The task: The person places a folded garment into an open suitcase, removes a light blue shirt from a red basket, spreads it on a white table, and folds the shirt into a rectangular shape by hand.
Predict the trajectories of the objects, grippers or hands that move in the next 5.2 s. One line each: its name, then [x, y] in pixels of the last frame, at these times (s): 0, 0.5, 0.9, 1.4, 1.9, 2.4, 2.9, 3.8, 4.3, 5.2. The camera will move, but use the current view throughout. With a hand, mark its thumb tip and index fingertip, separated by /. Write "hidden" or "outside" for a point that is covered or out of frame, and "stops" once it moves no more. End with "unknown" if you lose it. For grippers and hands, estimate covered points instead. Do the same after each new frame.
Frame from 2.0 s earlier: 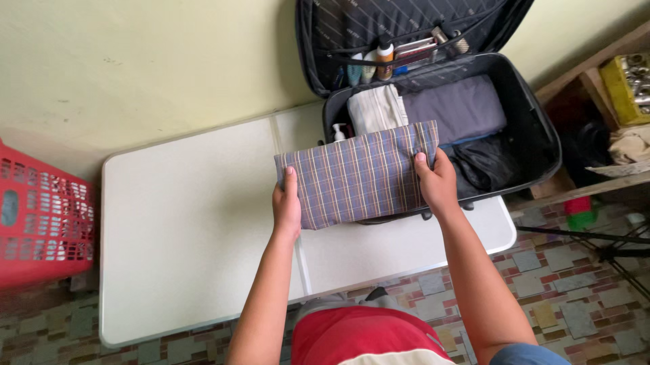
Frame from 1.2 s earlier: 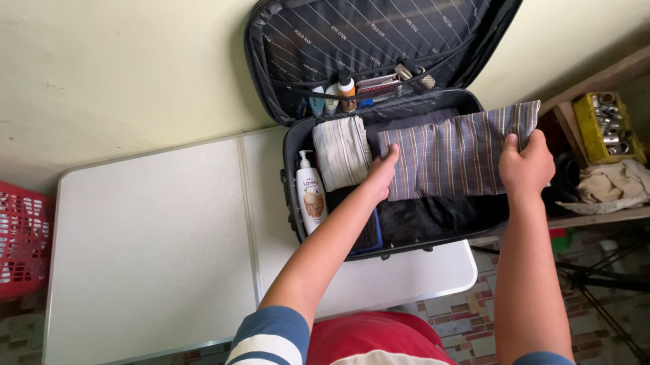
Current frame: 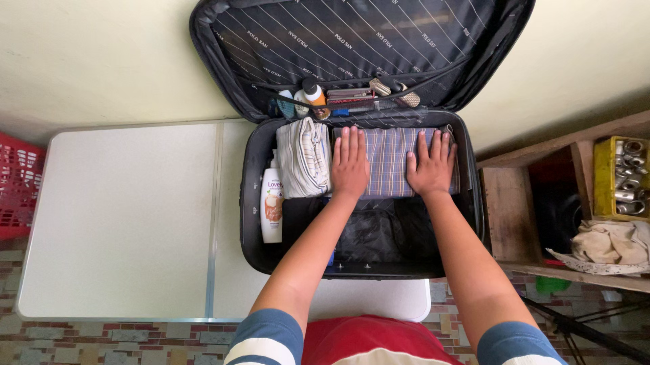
left hand: [366, 156]/[356, 131] [368, 159]/[358, 134] [348, 148]/[335, 131] [343, 145]/[323, 124] [343, 147]/[334, 124] [340, 147]/[332, 124] [342, 147]/[335, 126] [346, 148]/[335, 125] [366, 154]/[356, 131] [364, 159]/[356, 135]
right hand: [411, 154]/[424, 132] [413, 155]/[425, 132] [412, 152]/[422, 130] [346, 151]/[345, 128] [344, 152]/[343, 130] [415, 145]/[422, 124] [413, 146]/[424, 125] [349, 159]/[351, 133] [412, 150]/[417, 130] [411, 150]/[418, 129]

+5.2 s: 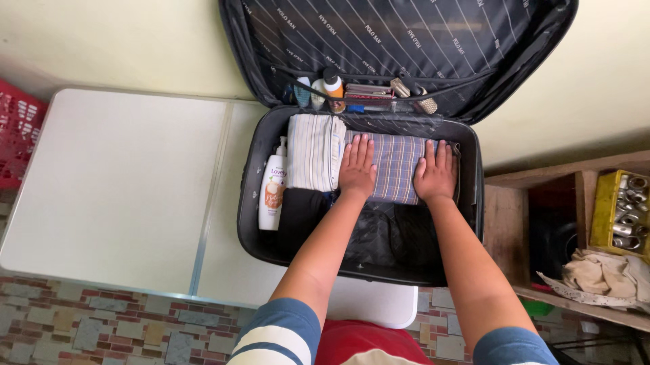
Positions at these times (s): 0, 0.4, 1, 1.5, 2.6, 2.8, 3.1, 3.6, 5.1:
light blue embroidered shirt: hidden hidden outside outside outside [0, 152] outside outside [34, 136]
left hand: [374, 164]/[369, 140] [362, 203]/[357, 205] [165, 250]/[140, 227] [96, 251]/[66, 233] [0, 163]/outside [20, 165]/[18, 163] [6, 176]/[12, 179] outside [122, 207]/[120, 201]
right hand: [422, 161]/[432, 141] [368, 189]/[382, 184] [180, 244]/[171, 210] [109, 216]/[100, 184] outside outside outside outside [126, 154]/[142, 146]

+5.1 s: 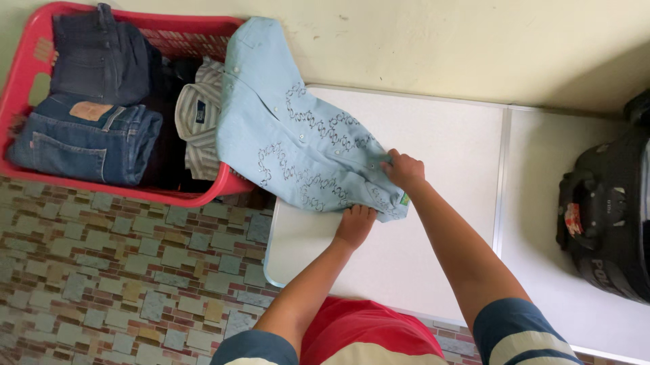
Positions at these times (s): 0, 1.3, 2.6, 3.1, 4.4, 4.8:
light blue embroidered shirt: [300, 137] [404, 172] [409, 216] [398, 202] [381, 201] [381, 206]
left hand: [371, 220]/[369, 213] [375, 211]/[359, 186] [356, 283]/[350, 273] [386, 234]/[379, 206] [380, 239]/[370, 208] [386, 234]/[374, 202]
right hand: [382, 164]/[391, 156] [407, 196]/[419, 174] [381, 235]/[399, 214] [403, 221]/[405, 202] [426, 216]/[426, 222] [411, 232]/[418, 221]

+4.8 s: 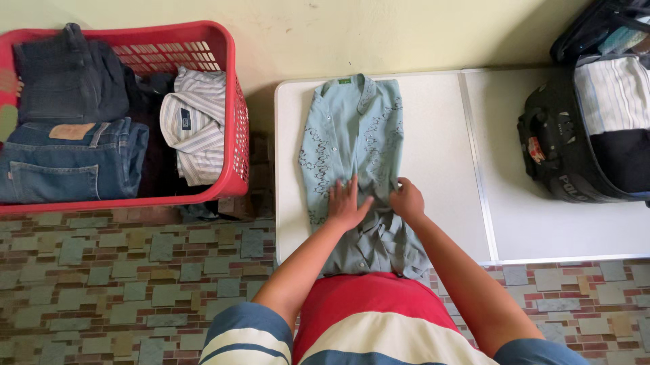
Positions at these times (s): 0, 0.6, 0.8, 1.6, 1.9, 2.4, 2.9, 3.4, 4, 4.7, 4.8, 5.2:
light blue embroidered shirt: [361, 174] [342, 169] [335, 168] [333, 171] [335, 172] [337, 169] [338, 169] [342, 172] [382, 168] [403, 174] stops
left hand: [371, 199]/[354, 174] [363, 197]/[348, 170] [362, 199]/[337, 170] [352, 197]/[329, 174] [378, 209]/[352, 176] [355, 222]/[331, 177] [373, 213]/[358, 178] [397, 232]/[395, 193] [325, 180]/[311, 180] [367, 183]/[360, 180] [368, 181]/[366, 172] [379, 171]/[371, 158]
right hand: [392, 194]/[396, 184] [363, 187]/[378, 183] [359, 189]/[365, 188] [389, 179]/[397, 175] [399, 179]/[403, 176] [485, 143]/[497, 136] [434, 176]/[446, 156] [393, 176]/[398, 156] [426, 175]/[433, 155] [389, 186]/[383, 172] [384, 189]/[376, 175] [385, 177]/[384, 174]

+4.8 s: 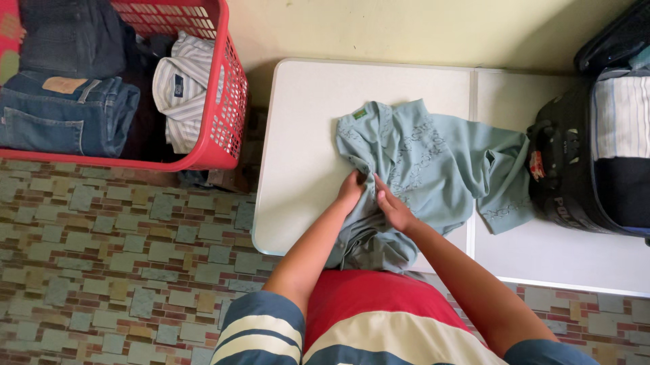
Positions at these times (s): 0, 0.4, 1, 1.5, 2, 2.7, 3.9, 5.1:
light blue embroidered shirt: [400, 180] [405, 180] [389, 180] [384, 180] [397, 178] [411, 167] [394, 156] [396, 167]
left hand: [367, 180]/[366, 169] [378, 171]/[371, 157] [342, 163]/[317, 163] [286, 154]/[283, 155] [313, 184]/[302, 173] [296, 136]/[287, 112] [368, 187]/[353, 164] [358, 196]/[339, 182]
right hand: [379, 191]/[374, 175] [384, 178]/[383, 174] [372, 173]/[382, 179] [355, 194]/[353, 171] [396, 155]/[404, 136] [390, 204]/[365, 167] [433, 173]/[442, 150] [415, 191]/[436, 174]

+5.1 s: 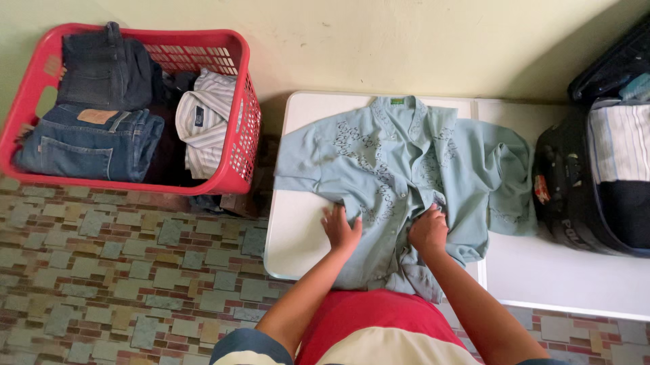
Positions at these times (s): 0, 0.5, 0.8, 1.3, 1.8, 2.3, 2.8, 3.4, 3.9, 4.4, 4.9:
light blue embroidered shirt: [398, 191] [396, 199] [394, 198] [383, 192] [418, 197] [413, 217] [395, 205] [399, 187] [399, 192] [397, 185] [396, 184]
left hand: [361, 220]/[342, 205] [386, 229]/[378, 208] [391, 230]/[373, 202] [384, 252]/[374, 214] [397, 243]/[368, 215] [365, 213]/[363, 172] [372, 230]/[351, 197] [381, 249]/[377, 215] [348, 212]/[336, 188] [389, 239]/[386, 228] [349, 207]/[339, 181]
right hand: [418, 214]/[438, 198] [389, 263]/[397, 244] [395, 247]/[380, 250] [392, 179]/[367, 154] [451, 175]/[466, 156] [459, 234]/[481, 220] [429, 210]/[443, 189] [434, 162]/[442, 138] [431, 192]/[464, 189] [394, 162]/[395, 142] [443, 189]/[453, 170]

